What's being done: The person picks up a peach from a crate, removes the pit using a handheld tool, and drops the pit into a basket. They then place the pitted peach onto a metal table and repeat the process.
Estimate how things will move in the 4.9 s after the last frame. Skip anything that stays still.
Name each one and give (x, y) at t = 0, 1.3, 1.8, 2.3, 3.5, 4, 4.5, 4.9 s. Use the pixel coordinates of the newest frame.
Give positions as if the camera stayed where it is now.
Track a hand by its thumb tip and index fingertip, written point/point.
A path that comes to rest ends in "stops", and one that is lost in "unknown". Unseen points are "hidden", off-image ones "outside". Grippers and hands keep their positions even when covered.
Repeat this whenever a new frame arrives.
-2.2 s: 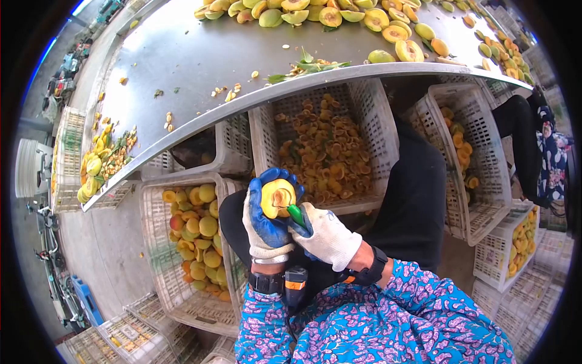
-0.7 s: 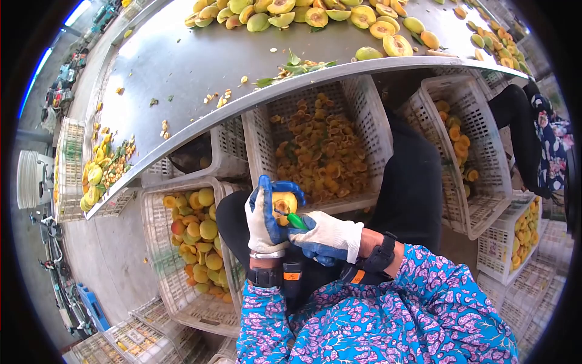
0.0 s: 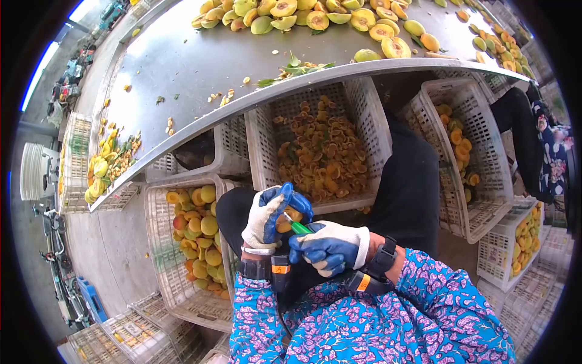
green-handled pitting tool: (297, 227) (301, 220) (321, 191) (330, 195) (342, 185) (290, 196) (295, 172) (285, 214)
yellow peach half: (288, 218) (291, 210) (283, 192) (174, 240) hidden hidden hidden hidden
large yellow peach half: (396, 48) (396, 48) (396, 48) (396, 48) (290, 130) (260, 196) (270, 201) (269, 198)
left hand: (286, 187)/(300, 204) (287, 178)/(303, 191) (263, 162)/(286, 168) (162, 215)/(161, 209) (263, 107)/(295, 97) (240, 192)/(250, 168) (242, 187)/(265, 176) (242, 190)/(262, 172)
right hand: (297, 240)/(296, 256) (304, 230)/(303, 251) (323, 203)/(315, 222) (328, 204)/(334, 206) (336, 194)/(341, 199) (277, 213)/(285, 213) (289, 194)/(300, 179) (281, 230)/(294, 219)

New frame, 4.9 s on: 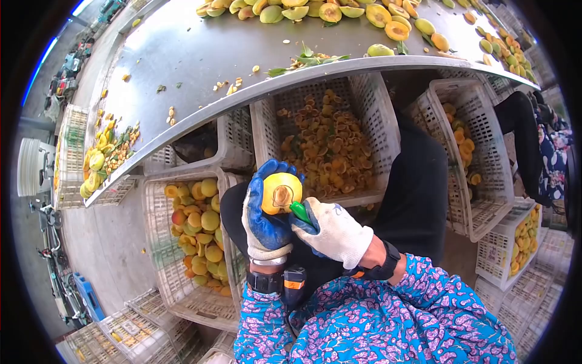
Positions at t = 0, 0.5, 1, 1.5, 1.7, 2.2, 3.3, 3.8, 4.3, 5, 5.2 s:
green-handled pitting tool: (297, 209) (296, 208) (296, 209) (297, 207) (297, 208) (306, 213) (301, 225) (300, 222) (308, 220) (351, 173) (340, 186)
large yellow peach half: (281, 193) (285, 191) (285, 191) (287, 190) (288, 190) (298, 198) (294, 211) (297, 208) (303, 208) (293, 188) (256, 193)
left hand: (254, 183)/(274, 164) (263, 179)/(274, 168) (266, 179)/(275, 169) (268, 177)/(276, 169) (271, 182)/(277, 173) (286, 177)/(295, 179) (282, 192)/(295, 191) (281, 182)/(302, 187) (295, 182)/(307, 188) (269, 161)/(295, 163) (234, 173)/(250, 164)
right hand: (294, 227)/(306, 215) (291, 227)/(301, 213) (288, 226)/(300, 215) (290, 224)/(301, 213) (292, 226)/(301, 215) (298, 225)/(301, 236) (301, 234)/(297, 255) (304, 230)/(295, 252) (309, 230)/(305, 255) (350, 186)/(342, 210) (342, 197)/(348, 192)

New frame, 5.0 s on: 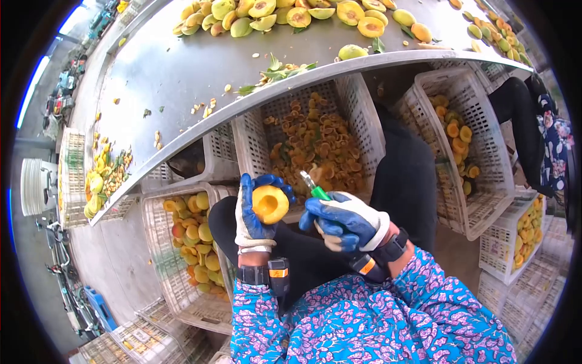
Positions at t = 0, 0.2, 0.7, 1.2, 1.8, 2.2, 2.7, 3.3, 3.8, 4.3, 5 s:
green-handled pitting tool: (317, 191) (320, 197) (337, 194) (333, 194) (315, 185) (276, 220) (284, 197) (290, 221) (287, 235) (282, 238) (288, 244)
large yellow peach half: (270, 204) (234, 212) hidden hidden hidden hidden hidden hidden hidden hidden hidden
small green peach half: (353, 53) (353, 53) (353, 53) (338, 45) (258, 189) (251, 220) (267, 211) (268, 209) (272, 221) (269, 229) (277, 236)
left hand: (243, 181)/(268, 181) (209, 198)/(224, 187) (323, 49)/(314, 33) (346, 54)/(339, 35) (216, 164)/(250, 148) (207, 193)/(245, 178) (242, 200)/(261, 178) (237, 196)/(265, 182) (243, 197)/(275, 202) (242, 201)/(276, 214) (261, 200)/(286, 226)
right hand: (315, 204)/(310, 227) (322, 207)/(329, 201) (337, 204)/(340, 207) (331, 201)/(337, 200) (308, 207)/(315, 200) (271, 243)/(277, 218) (281, 215)/(282, 191) (287, 240)/(298, 224) (282, 253)/(292, 238) (277, 255)/(285, 260) (287, 256)/(288, 273)

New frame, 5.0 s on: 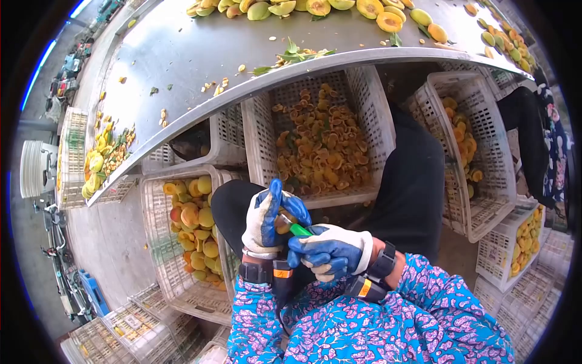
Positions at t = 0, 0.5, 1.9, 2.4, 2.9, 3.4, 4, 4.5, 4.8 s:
green-handled pitting tool: (297, 229) (299, 230) (315, 193) (337, 172) (344, 186) (352, 180) (348, 161) (296, 205) (296, 215)
small green peach half: (285, 221) (288, 222) (309, 182) (293, 161) hidden hidden hidden hidden hidden
orange peach half: (389, 22) (389, 22) (389, 22) (389, 22) (389, 22) (394, 31) (297, 148) (281, 188) (284, 201)
left hand: (271, 182)/(296, 211) (282, 183)/(302, 209) (302, 144)/(319, 168) (270, 134)/(299, 135) (189, 96)/(184, 85) (402, 37)/(400, 21) (274, 115)/(303, 109) (249, 155)/(289, 164) (267, 162)/(296, 185)
right hand: (296, 242)/(295, 260) (301, 238)/(300, 260) (319, 201)/(313, 213) (328, 183)/(333, 184) (337, 199)/(342, 205) (348, 187)/(351, 193) (343, 181)/(349, 172) (293, 225)/(298, 209) (291, 234)/(295, 239)

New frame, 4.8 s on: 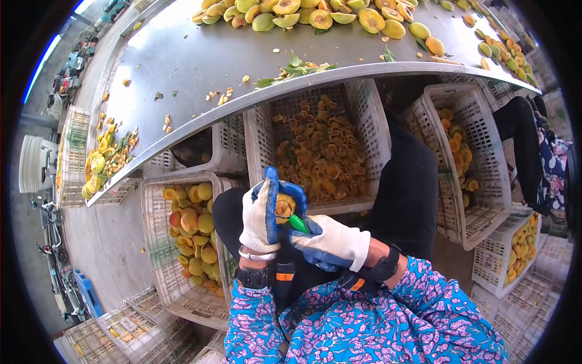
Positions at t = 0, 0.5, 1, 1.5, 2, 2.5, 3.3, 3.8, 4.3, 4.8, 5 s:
green-handled pitting tool: (296, 222) (294, 221) (296, 227) (301, 227) (308, 219) (337, 184) (348, 188) (340, 185) (332, 183) (361, 155) (384, 125)
orange peach half: (284, 208) (283, 210) (286, 218) (291, 218) (298, 210) hidden hidden hidden hidden hidden hidden
yellow-green peach half: hidden hidden hidden hidden hidden hidden hidden hidden (277, 24) (287, 39) (348, 132)
bunch of peach halves: hidden hidden hidden hidden hidden (299, 11) (299, 11) (301, 18) (315, 51) (300, 45) (300, 45)
left hand: (269, 171)/(296, 193) (270, 171)/(293, 186) (281, 179)/(302, 198) (292, 179)/(306, 204) (295, 171)/(313, 187) (297, 163)/(289, 163) outside outside (282, 30)/(280, 16) (262, 27)/(268, 23) (332, 118)/(331, 109)
right hand: (290, 240)/(294, 245) (293, 233)/(291, 251) (301, 238)/(299, 259) (306, 235)/(303, 259) (313, 225)/(309, 244) (330, 197)/(327, 209) (341, 198)/(348, 200) (324, 184)/(329, 188) (326, 188)/(333, 191) (353, 164)/(352, 170) (377, 135)/(371, 143)

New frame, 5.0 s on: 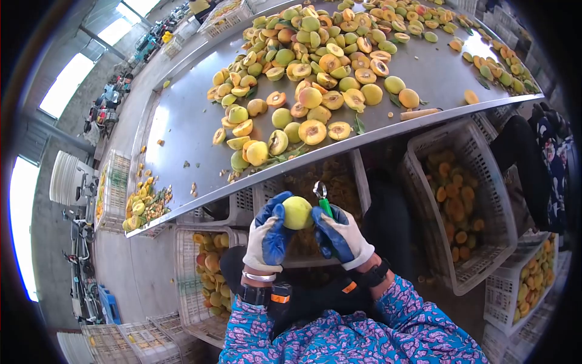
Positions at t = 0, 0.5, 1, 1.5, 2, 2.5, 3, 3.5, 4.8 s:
green-handled pitting tool: (325, 205) (286, 254) (271, 272) (277, 267) (278, 267) (279, 271) (272, 270) (268, 274) (277, 281)
yellow-green peach half: (296, 213) (262, 259) (254, 262) (260, 259) (259, 258) (264, 261) (262, 262) (263, 264) (271, 270)
left hand: (279, 206)/(287, 195) (240, 247)/(263, 232) (233, 249)/(255, 236) (242, 248)/(259, 235) (243, 248)/(258, 235) (248, 248)/(265, 244) (242, 245)/(268, 240) (244, 243)/(267, 249) (259, 245)/(281, 256)
right hand: (316, 214)/(315, 219) (279, 273)/(280, 263) (267, 285)/(277, 275) (271, 279)/(280, 274) (271, 278)/(282, 273) (271, 279)/(276, 275) (267, 276)/(273, 294) (263, 278)/(269, 293) (272, 287)/(279, 300)

